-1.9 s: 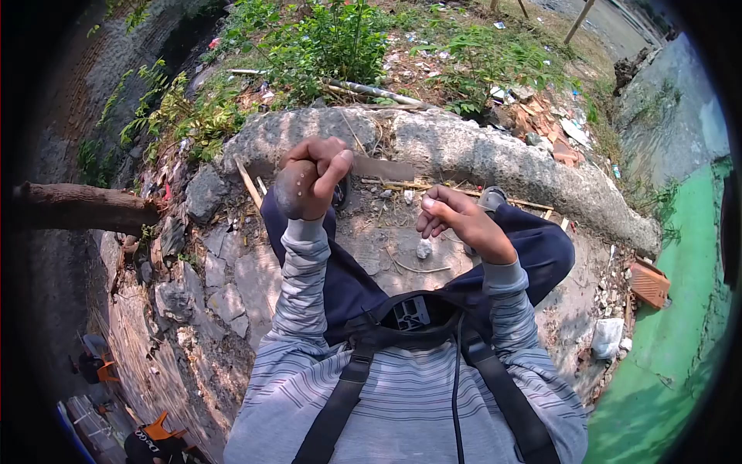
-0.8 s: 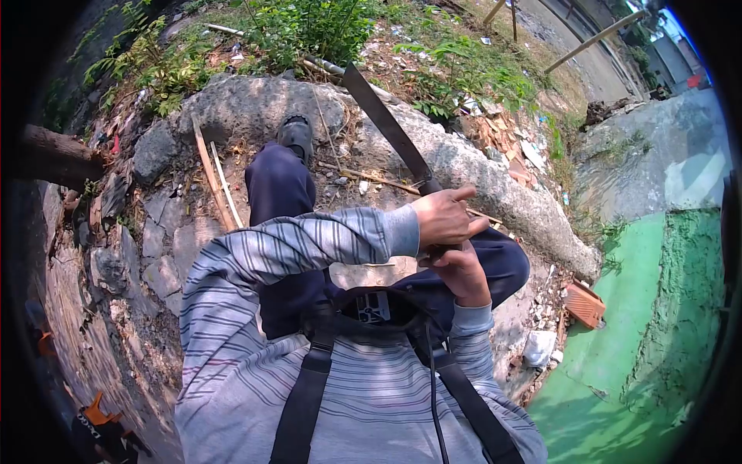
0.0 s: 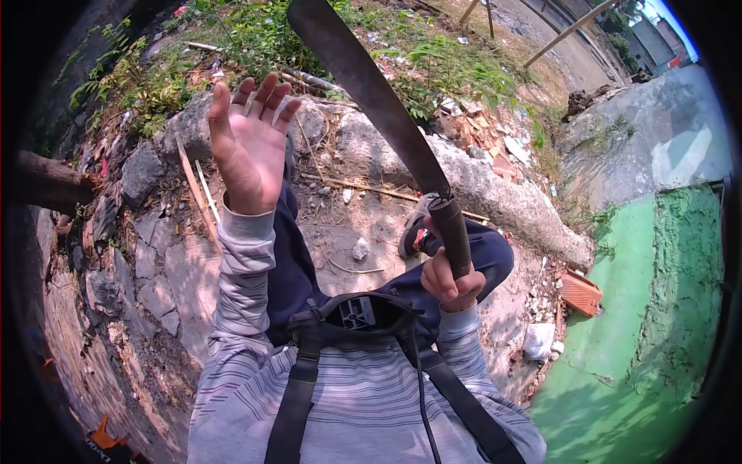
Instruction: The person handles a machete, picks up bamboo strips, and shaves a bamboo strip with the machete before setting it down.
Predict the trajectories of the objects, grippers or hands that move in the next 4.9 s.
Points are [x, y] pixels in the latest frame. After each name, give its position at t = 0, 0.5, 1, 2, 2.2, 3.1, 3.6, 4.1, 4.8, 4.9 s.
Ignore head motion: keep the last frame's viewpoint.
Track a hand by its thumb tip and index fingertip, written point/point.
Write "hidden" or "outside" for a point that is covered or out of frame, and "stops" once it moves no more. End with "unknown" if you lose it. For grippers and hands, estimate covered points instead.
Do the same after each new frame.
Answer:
machete with a brown wooden handle: [400, 130] [325, 184] [336, 249] [338, 299] [333, 290] [330, 283] [297, 244] [316, 194] [403, 161] [400, 165]
left hand: [218, 92]/[256, 75] [145, 115]/[215, 126] [157, 170]/[199, 234] [220, 320]/[204, 300] [199, 286]/[207, 301] [138, 240]/[185, 239] [157, 151]/[215, 165] [240, 86]/[266, 113] [341, 108]/[315, 104] [341, 111]/[315, 105]
right hand: [463, 290]/[424, 220] [451, 312]/[399, 271] [416, 310]/[402, 270] [411, 320]/[421, 277] [407, 314]/[421, 276] [391, 294]/[409, 268] [387, 290]/[404, 270] [386, 274]/[396, 254] [409, 177]/[414, 187] [404, 176]/[408, 183]

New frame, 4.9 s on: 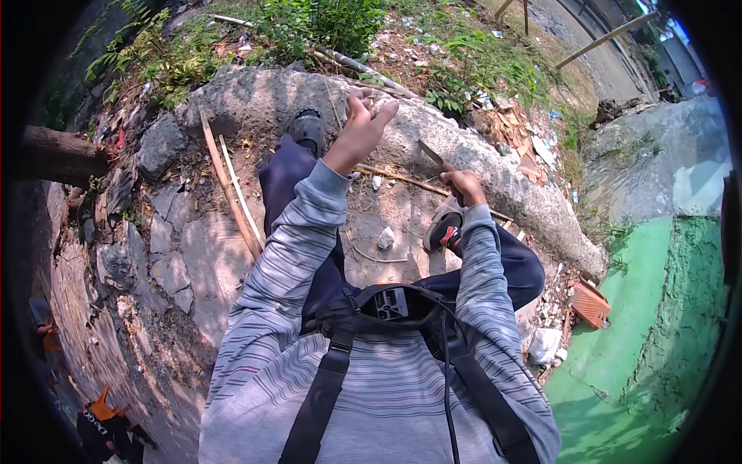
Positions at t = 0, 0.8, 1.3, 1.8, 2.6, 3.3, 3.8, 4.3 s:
machete with a brown wooden handle: [441, 161] [481, 109] [447, 130] [455, 123] [434, 123] [453, 138] [445, 156] [416, 179]
left hand: [395, 103]/[364, 92] [383, 95]/[357, 85] [370, 95]/[349, 88] [370, 94]/[352, 89] [364, 94]/[349, 89] [362, 92]/[351, 93] [368, 93]/[362, 95] [364, 96]/[359, 97]
right hand: [444, 173]/[446, 180] [512, 97]/[514, 96] [470, 122]/[477, 123] [485, 113]/[492, 109] [452, 110]/[459, 107] [485, 131]/[492, 135] [482, 143]/[490, 146] [453, 171]/[458, 167]

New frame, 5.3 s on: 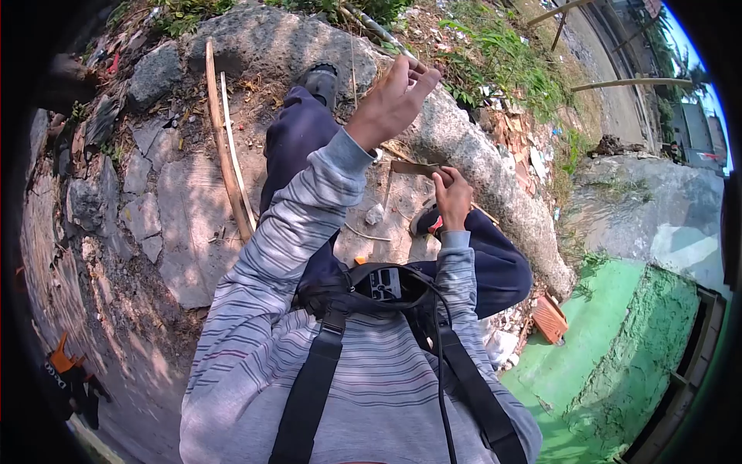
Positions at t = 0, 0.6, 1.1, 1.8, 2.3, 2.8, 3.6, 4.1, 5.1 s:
machete with a brown wooden handle: [422, 169] [428, 174] [430, 174] [435, 159] [438, 158] [438, 156] [469, 140] [524, 137] [512, 90]
left hand: [440, 82]/[425, 78] [438, 125]/[427, 102] [435, 133]/[425, 110] [429, 139]/[420, 112] [425, 135]/[415, 106] [426, 138]/[418, 109] [456, 201]/[428, 201] [451, 240]/[431, 264] [444, 235]/[433, 256]
right hand: [438, 173]/[444, 169] [443, 178]/[448, 178] [445, 181]/[454, 175] [468, 151]/[475, 147] [477, 156]/[482, 149] [482, 145]/[484, 147] [496, 121]/[497, 128] [561, 130]/[558, 137] [538, 76]/[538, 83]

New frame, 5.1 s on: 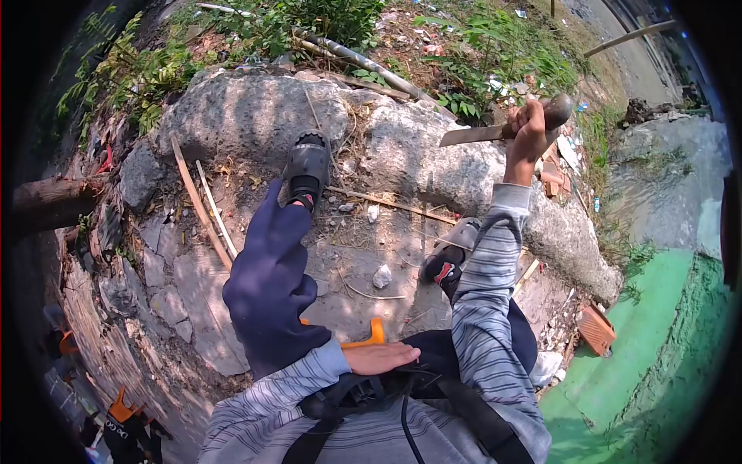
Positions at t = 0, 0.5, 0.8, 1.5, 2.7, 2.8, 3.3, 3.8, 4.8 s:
machete with a brown wooden handle: [496, 132] [455, 121] [514, 107] [510, 117] [586, 385] [567, 394] [481, 426] [463, 405] [476, 447]
left hand: [416, 352]/[414, 361] [413, 350]/[410, 355] [413, 355]/[411, 361] [412, 360]/[411, 362] [418, 371]/[432, 355] [410, 400]/[436, 356] [356, 380]/[399, 359] [332, 422]/[369, 411] outside
right hand: [531, 96]/[534, 110] [468, 81]/[469, 89] [557, 71]/[565, 84] [545, 82]/[554, 94] [641, 429]/[625, 427] [624, 435]/[610, 434] [565, 436]/[554, 436] [515, 453]/[521, 452] [504, 424]/[515, 422]

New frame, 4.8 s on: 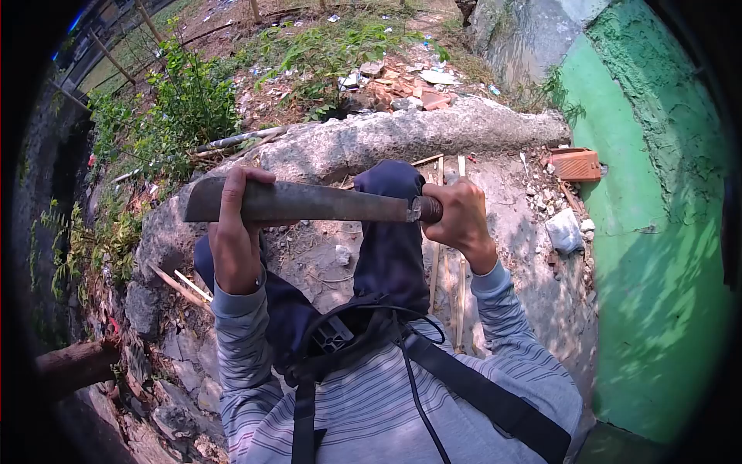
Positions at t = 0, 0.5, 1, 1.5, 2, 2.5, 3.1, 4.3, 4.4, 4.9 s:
machete with a brown wooden handle: [336, 204] [301, 212] [262, 242] [271, 197] [301, 150] [273, 113] [274, 112] [286, 131] [285, 131] [284, 122]
left hand: [228, 170]/[262, 173] [188, 183]/[228, 183] [88, 249]/[120, 264] [174, 163]/[196, 152] [206, 169]/[215, 165] [314, 242]/[315, 248] [322, 255]/[329, 268] [327, 257]/[334, 267] [323, 257]/[334, 271] [196, 177]/[237, 162]
right hand: [429, 215]/[432, 203] [407, 215]/[414, 207] [389, 200]/[410, 213] [369, 235]/[357, 200] [336, 142]/[337, 130] [278, 90]/[284, 86] [276, 85]/[284, 81] [291, 115]/[297, 109] [294, 114]/[302, 108] [381, 129]/[373, 126]

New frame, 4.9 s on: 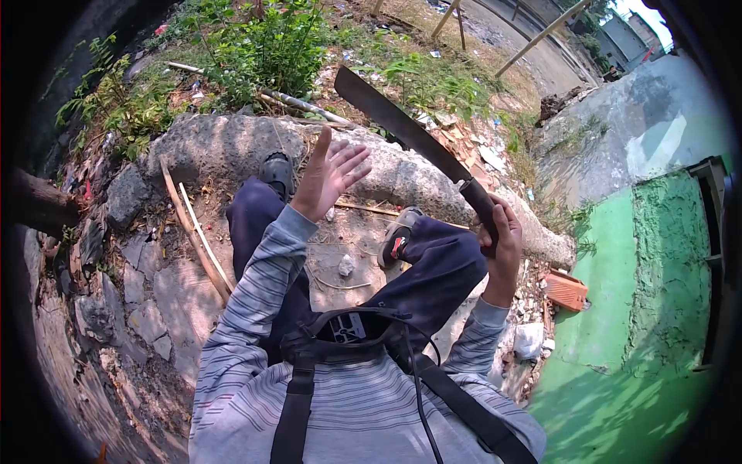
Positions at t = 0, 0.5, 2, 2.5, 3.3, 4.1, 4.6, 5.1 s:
machete with a brown wooden handle: [427, 145] [382, 186] [549, 281] [494, 327] [469, 322] [457, 317] [449, 313] hidden
left hand: [327, 131]/[353, 142] [238, 99]/[307, 124] [412, 184]/[407, 179] [316, 169]/[311, 166] [318, 173]/[311, 170] [306, 187]/[295, 177] [378, 264]/[379, 284] [384, 270]/[384, 284]
right hand: [499, 206]/[488, 197] [476, 255]/[459, 236] [498, 298]/[496, 303] [425, 342]/[430, 346] [400, 337]/[412, 342] [413, 342]/[417, 345] [433, 256]/[436, 254] [384, 218]/[386, 205]

